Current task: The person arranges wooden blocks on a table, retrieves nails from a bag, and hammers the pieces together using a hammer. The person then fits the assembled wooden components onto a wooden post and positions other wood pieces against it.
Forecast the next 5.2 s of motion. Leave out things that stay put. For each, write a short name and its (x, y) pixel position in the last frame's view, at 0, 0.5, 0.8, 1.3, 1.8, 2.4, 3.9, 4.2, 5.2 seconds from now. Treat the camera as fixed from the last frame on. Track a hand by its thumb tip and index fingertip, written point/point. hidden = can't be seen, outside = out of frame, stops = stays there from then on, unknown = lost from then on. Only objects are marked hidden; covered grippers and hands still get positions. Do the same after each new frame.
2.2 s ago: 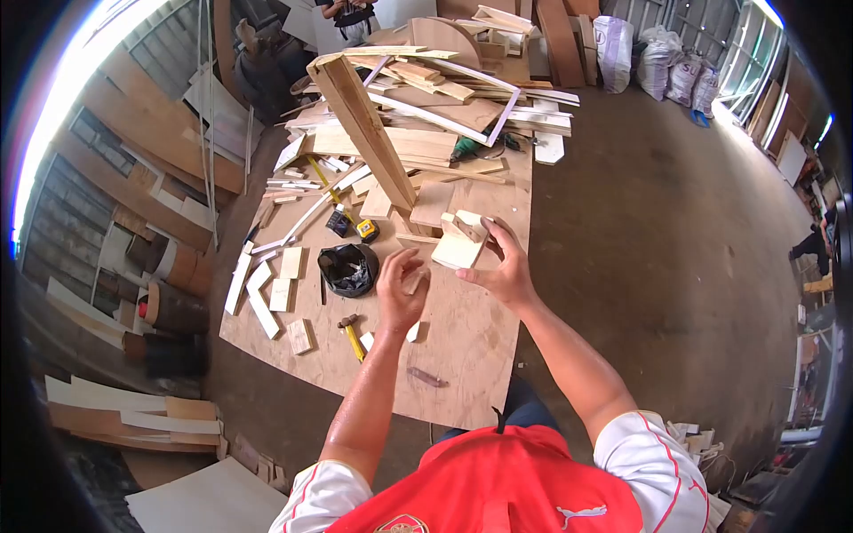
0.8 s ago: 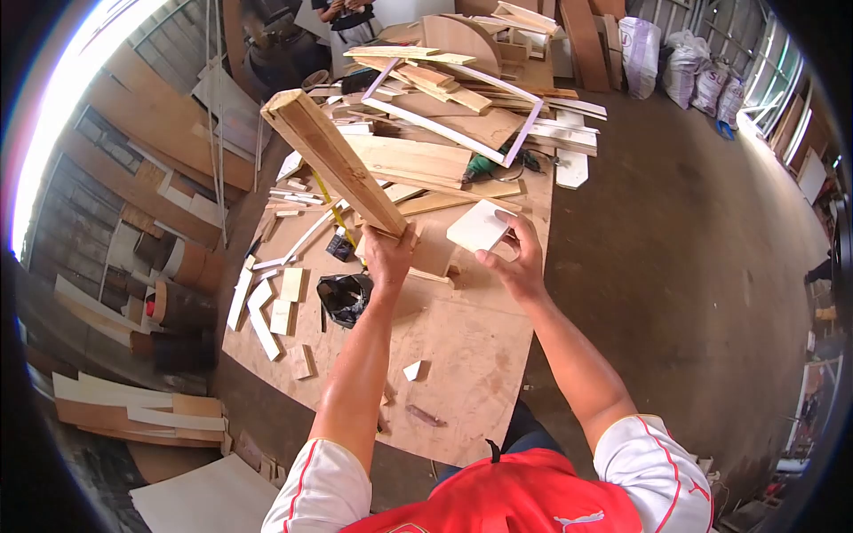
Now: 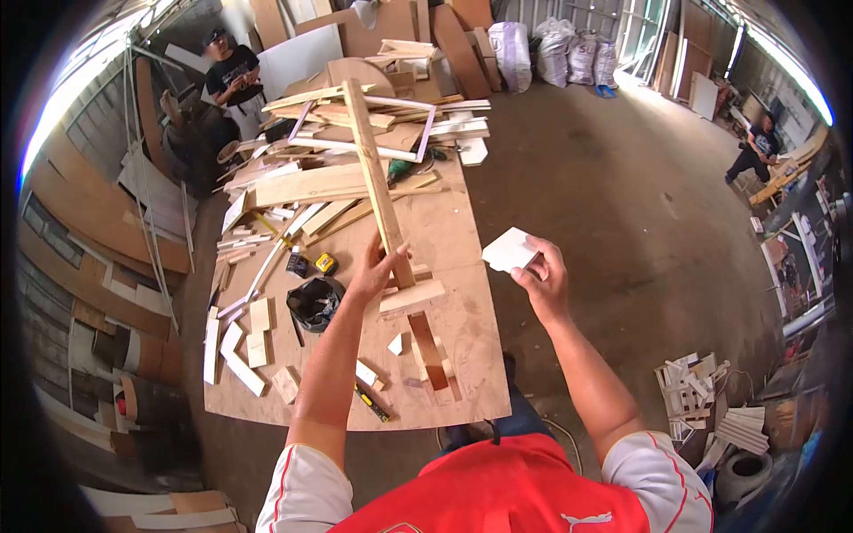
white square wooden shelf with bracket: (509, 251) (554, 271) (542, 291) (469, 359) (450, 339) (500, 403) (533, 429) (525, 420) (476, 397)
long wooden post with base and crosspieces: (392, 237) (467, 268) (459, 299) (387, 351) (388, 329) (419, 393) (463, 413) (458, 410) (456, 401)
left hand: (405, 248)/(390, 224) (470, 265)/(469, 267) (461, 297)/(462, 302) (395, 351)/(405, 346) (389, 335)/(395, 335) (425, 395)/(430, 387) (468, 415)/(457, 401) (464, 411)/(453, 401) (460, 402)/(448, 393)
right hand: (514, 269)/(528, 238) (556, 291)/(570, 265) (540, 308)/(556, 285) (461, 376)/(484, 355) (438, 356)/(463, 336) (487, 414)/(514, 401) (530, 441)/(550, 426) (522, 433)/(541, 418) (474, 405)/(494, 391)

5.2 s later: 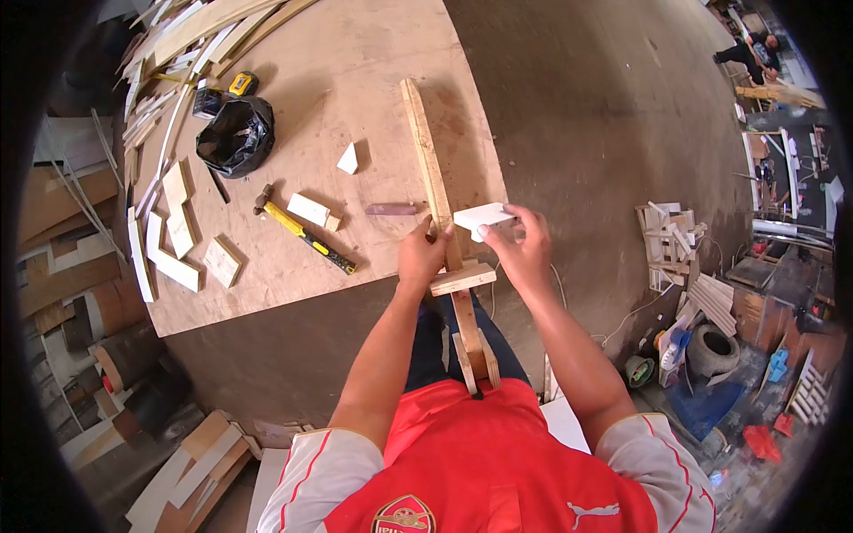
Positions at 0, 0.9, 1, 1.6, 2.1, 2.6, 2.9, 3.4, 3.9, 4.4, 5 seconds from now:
white square wooden shelf with bracket: (482, 219) (435, 176) (432, 175) (428, 163) (427, 163) (430, 161) (439, 160) stops
left hand: (452, 229)/(431, 219) (451, 230)/(428, 220) (450, 230)/(428, 219) (452, 230)/(425, 218) (422, 206)/(395, 183) (417, 171)/(426, 149) (412, 171)/(425, 152) (441, 166)/(432, 149) (439, 157)/(430, 155) (437, 153)/(429, 158) (441, 153)/(437, 153)
right hand: (482, 231)/(506, 209) (443, 198)/(450, 159) (444, 200)/(447, 161) (442, 183)/(439, 150) (443, 183)/(437, 150) (443, 179)/(443, 144) (436, 186)/(454, 149) (437, 186)/(453, 150) (435, 187)/(453, 149) (432, 191)/(450, 175) (435, 188)/(443, 183)

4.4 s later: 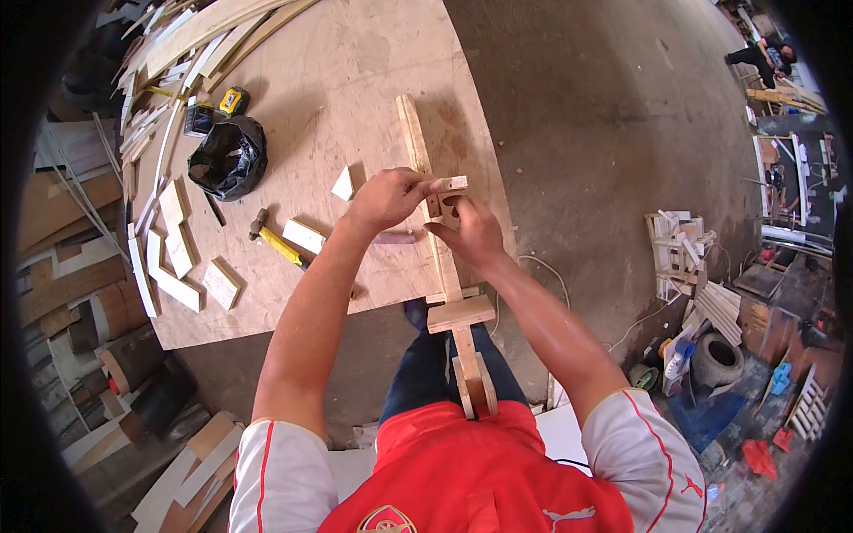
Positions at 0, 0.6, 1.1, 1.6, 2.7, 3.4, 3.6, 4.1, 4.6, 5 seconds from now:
hammer with yellow and black handle: (289, 253) (289, 253) (289, 253) (289, 253) (413, 287) (544, 254) (534, 262) (497, 254) (481, 252) (479, 253)
left hand: (435, 186)/(426, 189) (439, 186)/(436, 182) (448, 187)/(445, 183) (449, 187)/(446, 183) (449, 187)/(446, 180) (447, 184)/(445, 177) (446, 186)/(445, 180) (451, 185)/(447, 181) stops
right hand: (431, 224)/(450, 205) (434, 218)/(442, 213) (433, 221)/(441, 213) (396, 304)/(387, 281) (463, 292)/(470, 270) (537, 298)/(551, 290) (532, 296)/(544, 285) (515, 289)/(519, 260) (507, 287)/(510, 257) (507, 287)/(508, 257)

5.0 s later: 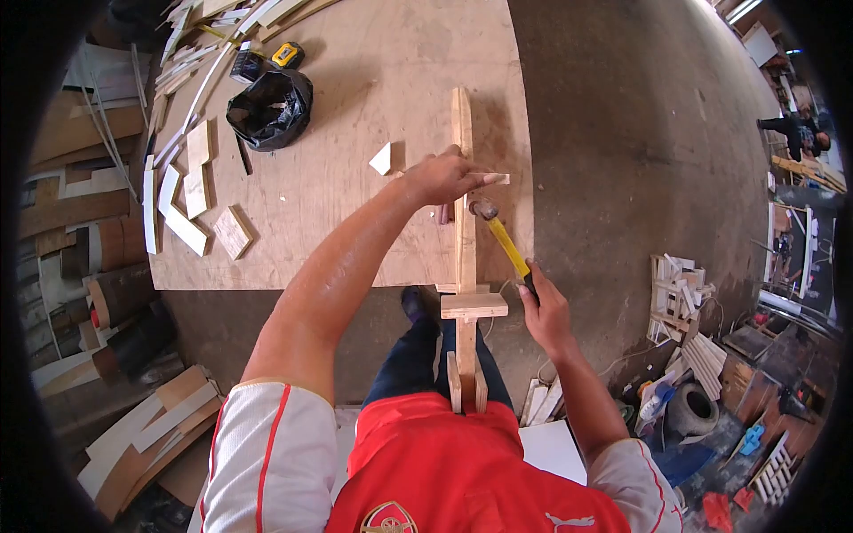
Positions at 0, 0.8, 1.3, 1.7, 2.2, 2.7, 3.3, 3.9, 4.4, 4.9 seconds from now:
hammer with yellow and black handle: (508, 248) (533, 253) (529, 259) (525, 260) (506, 252) (509, 249) (521, 260) (520, 256) (513, 250) (511, 259)
right hand: (523, 288)/(530, 259) (530, 289)/(545, 258) (527, 290)/(542, 262) (526, 288)/(539, 260) (519, 288)/(526, 261) (522, 287)/(530, 260) (525, 292)/(532, 274) (512, 263)/(520, 257) (506, 255)/(521, 256) (505, 264)/(520, 265)

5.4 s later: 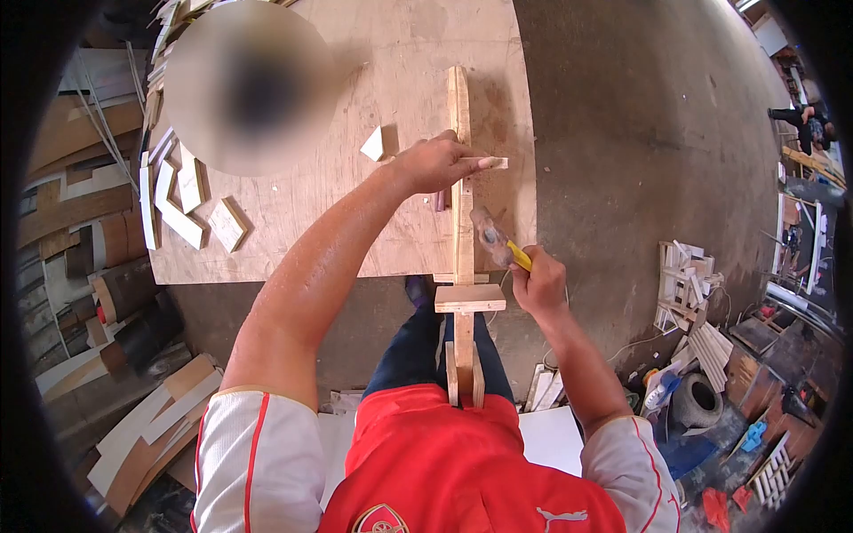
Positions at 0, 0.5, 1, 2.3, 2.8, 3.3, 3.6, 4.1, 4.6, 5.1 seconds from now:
white square wooden shelf with bracket: (481, 164) (481, 163) (476, 166) (497, 190) (512, 235) outside hidden outside outside outside
long wooden post with base and crosspieces: (462, 227) (462, 227) (462, 227) (467, 248) (442, 297) (242, 161) outside outside outside outside
hammer with yellow and black handle: (522, 260) (535, 226) (508, 194) (515, 209) stops
left hand: (487, 164)/(478, 161) (486, 166)/(478, 161) (483, 180)/(471, 164) (452, 282)/(461, 269) (441, 380)/(452, 345) (316, 322)/(298, 262) (270, 53)/(249, 33) outside outside (293, 2)/outside
right hand: (507, 260)/(521, 256) (534, 241)/(540, 232) (497, 215)/(516, 204) (461, 260)/(490, 239) (431, 357)/(474, 316) (250, 332)/(238, 194) (198, 11)/outside outside outside outside

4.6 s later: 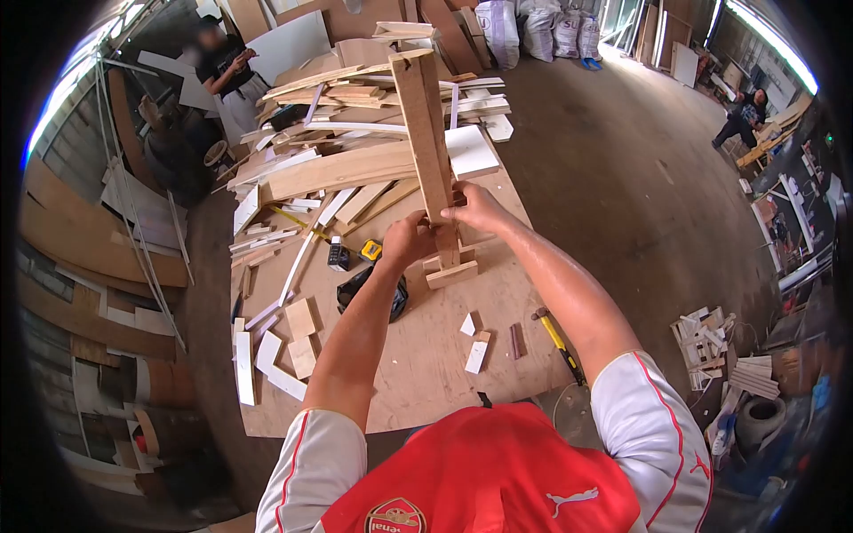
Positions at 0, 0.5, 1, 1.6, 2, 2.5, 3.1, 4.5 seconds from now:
white square wooden shelf with bracket: (469, 152) (472, 169) (474, 172) (475, 173) (409, 173) (256, 225) (280, 249) (413, 155)
long wooden post with base and crosspieces: (433, 176) (435, 190) (437, 196) (439, 196) (392, 183) (310, 224) (325, 239) (382, 157)
left hand: (438, 232)/(430, 218) (442, 243)/(429, 231) (444, 245)/(430, 230) (443, 244)/(421, 220) (432, 231)/(409, 215) (365, 244)/(340, 221) (381, 251)/(349, 229) (432, 195)/(398, 192)
right hand: (443, 214)/(446, 192) (463, 236)/(468, 206) (454, 238)/(458, 207) (447, 228)/(452, 209) (420, 222)/(430, 203) (462, 273)/(452, 282) (451, 274)/(444, 283) (485, 262)/(482, 266)

